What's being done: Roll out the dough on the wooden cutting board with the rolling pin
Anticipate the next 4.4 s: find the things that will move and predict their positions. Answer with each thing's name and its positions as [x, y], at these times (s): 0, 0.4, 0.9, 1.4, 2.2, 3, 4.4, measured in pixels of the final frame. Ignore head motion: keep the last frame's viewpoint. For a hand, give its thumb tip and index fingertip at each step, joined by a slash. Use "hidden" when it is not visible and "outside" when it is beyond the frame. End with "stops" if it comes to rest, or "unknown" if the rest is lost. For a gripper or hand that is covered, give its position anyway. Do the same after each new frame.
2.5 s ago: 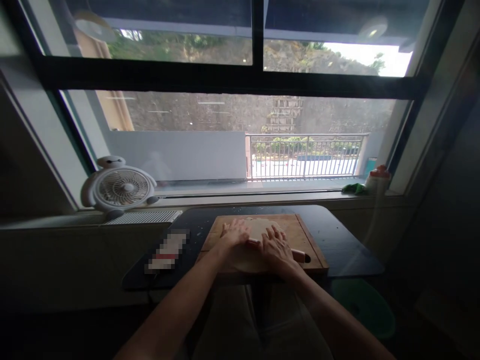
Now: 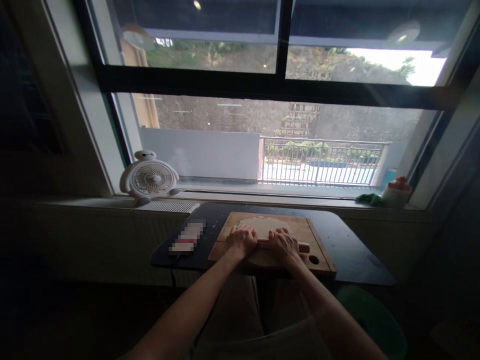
wooden rolling pin with red label: [269, 245] [268, 251] [267, 243] [267, 237] [267, 236] [268, 234] [266, 232]
left hand: [256, 231]/[255, 234] [256, 244]/[255, 242] [252, 234]/[250, 235] [252, 223]/[250, 226] [251, 223]/[249, 225] [253, 219]/[252, 223] [253, 219]/[251, 220]
right hand: [272, 233]/[272, 239] [276, 241]/[276, 244] [276, 231]/[276, 237] [283, 222]/[283, 229] [285, 222]/[286, 229] [284, 217]/[286, 226] [284, 215]/[285, 222]

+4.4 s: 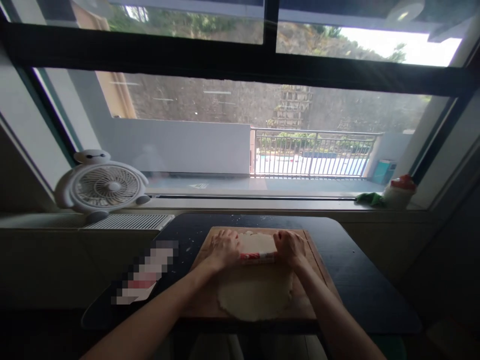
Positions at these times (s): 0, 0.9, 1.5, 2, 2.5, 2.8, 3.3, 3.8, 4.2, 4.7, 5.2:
wooden rolling pin with red label: [256, 257] [259, 249] [259, 257] [258, 248] [259, 251] [258, 242] [256, 256] [256, 240] [257, 254] [257, 239] [256, 251]
left hand: [239, 241]/[237, 240] [243, 230]/[239, 234] [243, 245]/[240, 245] [245, 231]/[241, 234] [244, 237]/[242, 239] [247, 219]/[244, 223] [249, 248]/[247, 245] [250, 217]/[246, 212] [250, 247]/[248, 238] [253, 220]/[246, 212] [251, 242]/[248, 233]
right hand: [279, 233]/[280, 241] [279, 231]/[280, 233] [280, 242]/[281, 241] [279, 231]/[280, 230] [278, 235]/[279, 236] [276, 222]/[276, 221] [274, 247]/[275, 246] [273, 222]/[275, 223] [274, 245]/[274, 245] [269, 221]/[273, 221] [271, 240]/[274, 241]

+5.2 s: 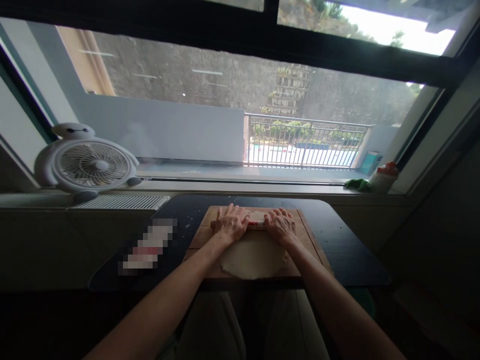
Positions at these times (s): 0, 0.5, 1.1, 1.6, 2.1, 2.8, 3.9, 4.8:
wooden rolling pin with red label: [253, 226] [252, 216] [253, 223] [253, 223] [252, 216] [251, 219] [251, 222] [262, 235]
left hand: [248, 218]/[245, 211] [250, 200]/[244, 195] [247, 214]/[243, 213] [247, 214]/[244, 213] [249, 203]/[244, 204] [249, 210]/[244, 209] [250, 213]/[248, 207] [269, 226]/[269, 221]
right hand: [267, 216]/[269, 217] [264, 200]/[268, 203] [267, 213]/[269, 218] [267, 213]/[269, 218] [265, 204]/[268, 207] [267, 209]/[270, 213] [269, 206]/[271, 210] [290, 242]/[284, 237]

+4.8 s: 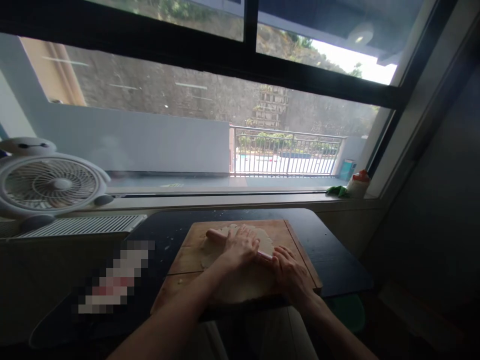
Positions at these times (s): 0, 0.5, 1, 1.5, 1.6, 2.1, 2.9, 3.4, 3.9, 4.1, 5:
wooden rolling pin with red label: [250, 251] [251, 244] [248, 240] [249, 247] [248, 250] [245, 233] [245, 233] [247, 235] [245, 232] [244, 228] [246, 245]
left hand: [257, 241]/[256, 235] [265, 229]/[261, 225] [265, 225]/[260, 221] [264, 235]/[260, 228] [264, 241]/[261, 233] [252, 213]/[247, 214] [252, 217]/[248, 219] [253, 221]/[248, 224] [252, 217]/[248, 218] [248, 208]/[243, 211] [252, 236]/[252, 237]
right hand: [278, 257]/[272, 251] [283, 243]/[280, 239] [277, 233]/[276, 234] [280, 242]/[279, 235] [280, 244]/[279, 237] [271, 216]/[273, 219] [271, 218]/[271, 222] [270, 221]/[271, 225] [264, 218]/[264, 221] [260, 213]/[262, 215] [270, 232]/[270, 234]

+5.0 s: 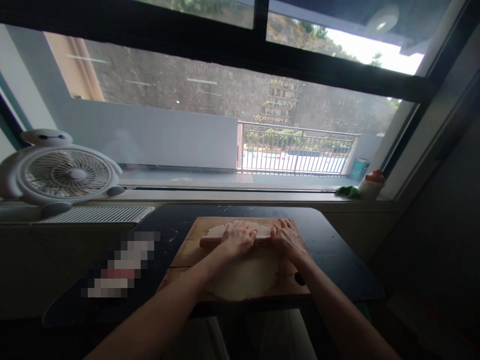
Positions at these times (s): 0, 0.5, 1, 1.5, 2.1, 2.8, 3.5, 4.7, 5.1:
wooden rolling pin with red label: [248, 242] [248, 245] [242, 243] [238, 269] [233, 271] [234, 274] [201, 267] [204, 264] [215, 248]
left hand: [255, 234]/[256, 234] [254, 237]/[252, 235] [255, 234]/[253, 233] [237, 269]/[241, 252] [215, 249]/[217, 247] [218, 252]/[219, 243] [185, 283]/[192, 266] [192, 287]/[198, 264] [201, 246]/[205, 239]
right hand: [274, 230]/[274, 232] [271, 257]/[269, 246] [265, 231]/[266, 232] [268, 287]/[262, 270] [258, 285]/[256, 270] [258, 286]/[254, 281] [214, 229]/[216, 231] [211, 232]/[211, 228] [236, 233]/[237, 234]

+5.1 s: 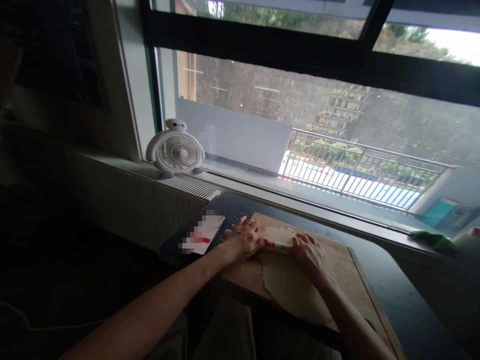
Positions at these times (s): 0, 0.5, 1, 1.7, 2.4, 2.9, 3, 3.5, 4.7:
wooden rolling pin with red label: [275, 247] [271, 243] [272, 233] [268, 244] [269, 239] [268, 268] [267, 272] [270, 254] [280, 237]
left hand: [267, 241]/[268, 235] [263, 225]/[260, 229] [268, 213]/[264, 218] [254, 238]/[253, 237] [260, 218]/[254, 223] [258, 244]/[252, 250] [258, 249]/[252, 256] [259, 235]/[253, 239] [269, 222]/[263, 219]
right hand: [297, 241]/[294, 242] [296, 240]/[296, 245] [293, 226]/[293, 235] [286, 233]/[286, 241] [283, 226]/[283, 237] [286, 250]/[287, 262] [287, 255]/[288, 267] [287, 240]/[287, 250] [296, 227]/[296, 236]

